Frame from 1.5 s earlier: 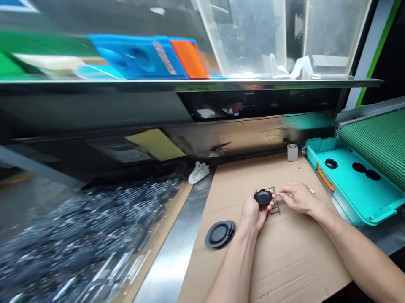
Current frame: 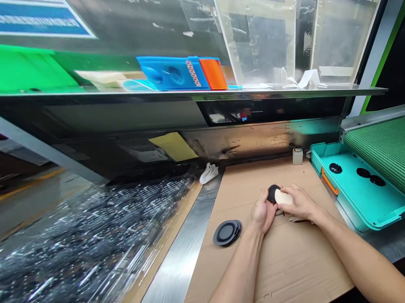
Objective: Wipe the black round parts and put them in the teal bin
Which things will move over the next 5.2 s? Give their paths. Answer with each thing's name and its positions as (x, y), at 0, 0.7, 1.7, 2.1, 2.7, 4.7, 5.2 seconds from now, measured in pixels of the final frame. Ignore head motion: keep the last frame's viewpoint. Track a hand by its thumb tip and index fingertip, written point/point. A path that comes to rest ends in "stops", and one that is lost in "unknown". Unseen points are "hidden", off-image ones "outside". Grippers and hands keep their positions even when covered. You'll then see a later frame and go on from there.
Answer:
black round cap: (273, 194) (276, 193) (283, 192) (285, 195) (280, 193) (252, 180) (252, 180)
cream half-round sponge: (283, 198) (279, 201) (297, 183) stops
left hand: (268, 188)/(276, 184) (271, 189)/(277, 187) (292, 201)/(269, 182) (296, 206)/(271, 201) (293, 201)/(269, 195) unknown
right hand: (278, 207)/(278, 192) (281, 205)/(278, 197) (296, 185)/(296, 179) (296, 186)/(297, 180) (295, 187)/(297, 180) (294, 188)/(296, 184) unknown

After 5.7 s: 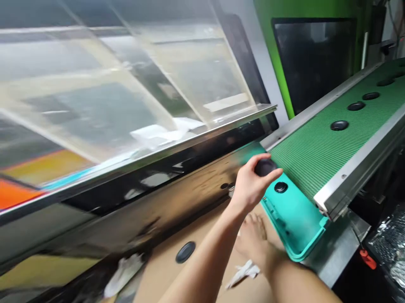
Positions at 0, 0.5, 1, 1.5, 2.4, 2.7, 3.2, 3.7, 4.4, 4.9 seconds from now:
black round cap: (265, 167) (196, 264) (203, 262) (205, 265) (203, 263) (203, 265) (207, 264) (208, 264) (196, 268) (196, 272)
cream half-round sponge: (234, 229) (233, 229) (185, 281) (206, 248) (204, 259) (202, 277) (204, 257) (205, 251) (211, 250) (211, 250)
white cloth-wrapped trimming tool: (243, 274) (243, 274) (243, 274) (243, 274) (243, 274) (243, 274) (243, 274) (243, 274) (209, 277) (180, 279)
left hand: (281, 170)/(272, 159) (194, 257)/(200, 250) (194, 258)/(201, 244) (196, 257)/(202, 243) (197, 258)/(207, 246) (201, 255)/(211, 246) (203, 255)/(211, 249) (205, 254)/(212, 246) (188, 265)/(198, 249) (185, 265)/(207, 255)
right hand: (236, 234)/(236, 224) (236, 233)/(235, 222) (198, 279)/(196, 267) (215, 254)/(216, 243) (208, 263)/(212, 251) (208, 265)/(209, 265) (209, 256)/(215, 247) (211, 252)/(221, 245) (234, 278)/(235, 267) (195, 267)/(202, 270)

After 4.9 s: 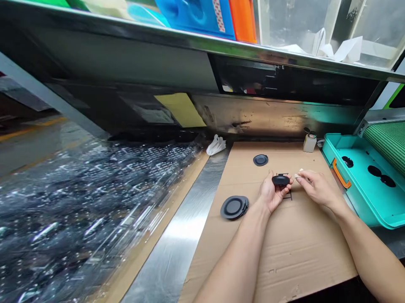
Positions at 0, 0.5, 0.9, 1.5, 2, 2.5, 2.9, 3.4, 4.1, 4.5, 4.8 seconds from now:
black round cap: (281, 180) (293, 190) (294, 193) (295, 196) (284, 186) (279, 182) (291, 190) (293, 192) (280, 184) (283, 177) (281, 177)
cream half-round sponge: (301, 172) (301, 172) (301, 172) (301, 172) (301, 172) (301, 172) (301, 172) (301, 172) (301, 172) (301, 172) (304, 185)
white cloth-wrapped trimming tool: (298, 178) hidden hidden hidden (303, 179) (298, 179) hidden hidden (310, 195) (314, 201) (314, 201)
left hand: (272, 171)/(290, 175) (288, 173)/(300, 186) (295, 174)/(302, 193) (298, 174)/(301, 194) (283, 175)/(296, 185) (277, 175)/(292, 179) (287, 174)/(299, 185) (289, 174)/(299, 187) (276, 175)/(291, 180) (277, 166)/(286, 166) (275, 169)/(282, 166)
right hand: (298, 177)/(296, 182) (296, 182)/(295, 188) (298, 185)/(300, 192) (299, 187)/(302, 193) (302, 179)/(303, 187) (299, 177)/(301, 185) (294, 182)/(295, 187) (292, 184)/(292, 188) (301, 183)/(303, 190) (306, 175)/(302, 170) (294, 189)/(294, 180)

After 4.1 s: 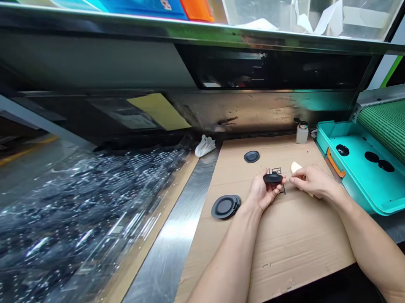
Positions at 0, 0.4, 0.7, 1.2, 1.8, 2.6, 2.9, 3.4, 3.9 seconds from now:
black round cap: (273, 178) (275, 171) (273, 171) (273, 171) (290, 173) (284, 184) (280, 184) (241, 198) (229, 205)
cream half-round sponge: (296, 167) (296, 167) (293, 179) (301, 161) (306, 165) stops
left hand: (267, 170)/(284, 174) (267, 161)/(277, 160) (265, 164)/(273, 160) (266, 163)/(272, 162) (301, 185)/(278, 166) (283, 172)/(282, 166) (289, 186)/(278, 178) (254, 210)/(247, 189) (208, 224)/(241, 197)
right hand: (293, 176)/(297, 183) (300, 167)/(295, 162) (288, 183)/(288, 173) (297, 171)/(294, 168) (300, 167)/(300, 161) stops

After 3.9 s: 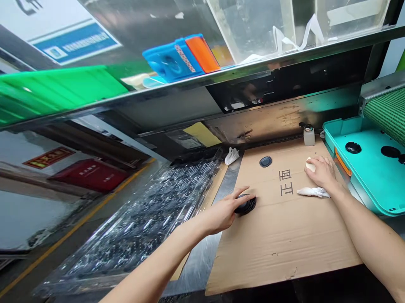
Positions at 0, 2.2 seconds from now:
cream half-round sponge: (310, 166) (317, 157)
right hand: (307, 167)/(307, 163) outside

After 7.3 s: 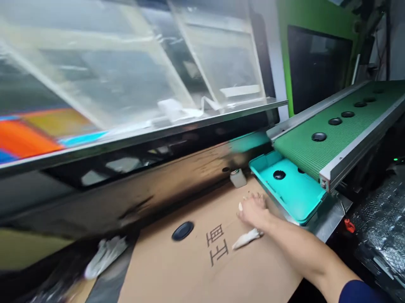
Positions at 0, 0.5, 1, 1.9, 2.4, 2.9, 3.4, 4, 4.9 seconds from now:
black round cap: (319, 136) (319, 136) hidden hidden (213, 237) (211, 238) (214, 238) (195, 249) (218, 243)
cream half-round sponge: (241, 207) (245, 206) (248, 205) (163, 259) (173, 264) (191, 243) (215, 219) stops
white cloth-wrapped trimming tool: (247, 238) (247, 238) (247, 238) (247, 238) (247, 238) (247, 238) (247, 238) (225, 232) (221, 231)
right hand: (240, 213)/(245, 204) (241, 214)/(242, 208) (243, 212)/(242, 210) (204, 247)/(201, 237) (211, 244)/(206, 237) (218, 239)/(217, 219) (232, 216)/(231, 205) (231, 232)/(237, 235) (222, 230)/(222, 233)

